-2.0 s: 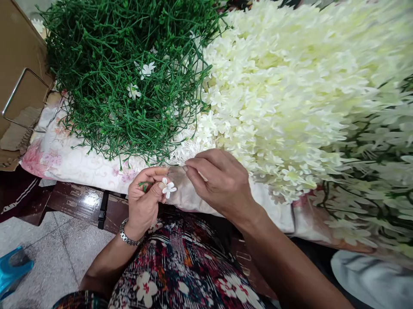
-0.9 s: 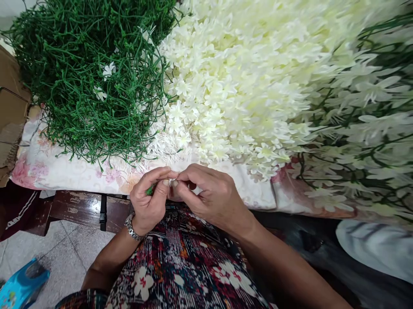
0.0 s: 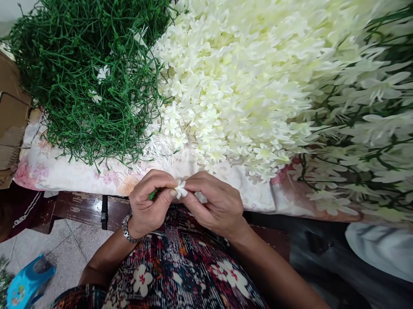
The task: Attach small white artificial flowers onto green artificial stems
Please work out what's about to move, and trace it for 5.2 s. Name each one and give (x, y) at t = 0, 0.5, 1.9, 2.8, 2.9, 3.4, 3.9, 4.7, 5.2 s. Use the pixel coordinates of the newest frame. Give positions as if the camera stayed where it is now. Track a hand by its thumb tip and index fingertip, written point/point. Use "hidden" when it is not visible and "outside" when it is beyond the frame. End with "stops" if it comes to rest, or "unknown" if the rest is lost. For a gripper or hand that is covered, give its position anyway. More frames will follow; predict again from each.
green artificial stem: (152, 195) (151, 188) (169, 192) (188, 197) (187, 197) (185, 198) (182, 200) (178, 193) (178, 196)
small white artificial flower: (180, 189) (176, 189) (199, 195) (196, 200) (195, 199) (196, 198) (193, 198) stops
left hand: (175, 191)/(179, 187) (175, 190)/(175, 189) (177, 191)/(183, 177) (182, 197)/(192, 194) (182, 198)/(193, 196) (185, 197)/(193, 199) (182, 195)/(189, 202) (181, 192)/(190, 193) (181, 194)/(188, 200)
right hand: (184, 192)/(181, 192) (184, 196)/(179, 192) (203, 195)/(203, 196) (203, 202)/(196, 197) (202, 204)/(195, 196) (200, 200)/(196, 200) (195, 199)/(196, 201) (196, 198)/(194, 197) (195, 198)/(192, 199)

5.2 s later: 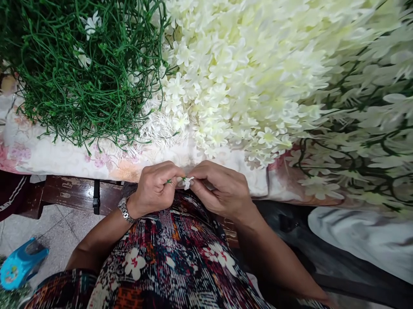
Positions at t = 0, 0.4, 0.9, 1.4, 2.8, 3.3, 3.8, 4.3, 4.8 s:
green artificial stem: (174, 180) (174, 181) (163, 174) (167, 173) (182, 188) (167, 176) (148, 162) (150, 180) (158, 179)
small white artificial flower: (187, 182) (187, 181) (185, 176) (184, 174) hidden (163, 202) (144, 185) (158, 197) (167, 192)
left hand: (178, 178)/(185, 184) (176, 179)/(185, 183) (176, 172)/(182, 177) (179, 173)/(183, 175) (181, 189)/(199, 183) (166, 178)/(174, 177) (146, 162)/(155, 163) (153, 165)/(163, 165) (155, 173)/(167, 172)
right hand: (191, 182)/(189, 183) (192, 180)/(189, 183) (194, 180)/(193, 174) (191, 178)/(193, 178) (195, 194)/(192, 191) (187, 168)/(183, 164) (164, 133)/(166, 142) (187, 157)/(185, 156) (182, 159)/(180, 160)

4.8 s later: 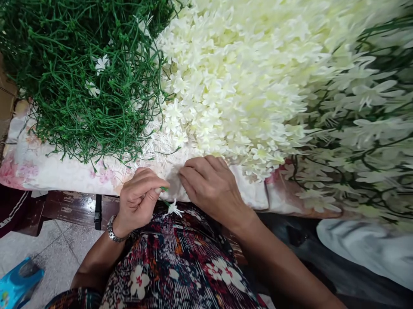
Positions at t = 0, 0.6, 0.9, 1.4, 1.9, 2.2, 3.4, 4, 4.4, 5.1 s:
green artificial stem: (163, 196) (202, 181) (209, 177) (209, 191) (201, 213) (199, 200) (203, 194) (206, 196) (206, 199) (205, 195)
small white artificial flower: (173, 209) (204, 221) (207, 208) (204, 226) (198, 245) (203, 246) (189, 244) (186, 242) (188, 243) (191, 244)
small white artificial flower: hidden hidden hidden (210, 176) (216, 187) (219, 190) (211, 194) stops
thin white plastic stamen: (177, 173) (227, 171) hidden hidden hidden hidden hidden hidden hidden hidden
left hand: (160, 190)/(171, 189) (198, 175)/(206, 168) (207, 170)/(202, 173) (204, 179)/(210, 183) (208, 199)/(215, 196) (202, 196)/(210, 196) (200, 199)/(205, 192) (205, 198)/(204, 205) (199, 200)/(199, 208) (202, 198)/(204, 199)
right hand: (185, 175)/(183, 176) (238, 174)/(232, 173) (223, 170)/(221, 177) (222, 177)/(219, 180) (223, 191)/(220, 191) (223, 194)/(224, 196) (223, 200)/(221, 202) (221, 201)/(221, 202) (220, 201)/(219, 203) (217, 199)/(217, 200)

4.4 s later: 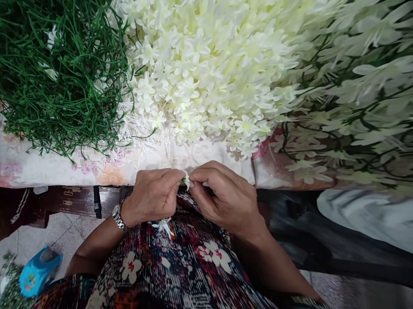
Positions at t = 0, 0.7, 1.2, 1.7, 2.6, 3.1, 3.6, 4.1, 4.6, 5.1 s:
green artificial stem: (183, 182) (181, 178) (172, 174) (168, 172) (161, 190) (150, 192) (149, 196) (151, 195) stops
small white artificial flower: (163, 226) (166, 226) (175, 208) (154, 219) (155, 217) (141, 223) (139, 226) (141, 224) (142, 223) (145, 223)
small white artificial flower: (187, 179) (186, 178) (179, 174) (175, 171) (172, 171) (169, 173) (169, 176) (170, 176) (170, 174) (168, 172)
left hand: (175, 183)/(176, 191) (177, 181)/(181, 182) (169, 173)/(174, 176) (166, 173)/(173, 176) (167, 173)/(170, 180) (163, 174)/(164, 179) (166, 178)/(166, 184) (165, 177)/(166, 185) stops
right hand: (194, 182)/(191, 184) (192, 181)/(190, 181) (188, 178)/(183, 180) (184, 175)/(180, 177) (179, 174)/(175, 175) (189, 178)/(183, 169) (178, 193)/(174, 183) (179, 184)/(176, 184) (178, 178)/(173, 180) (177, 177)/(172, 180)

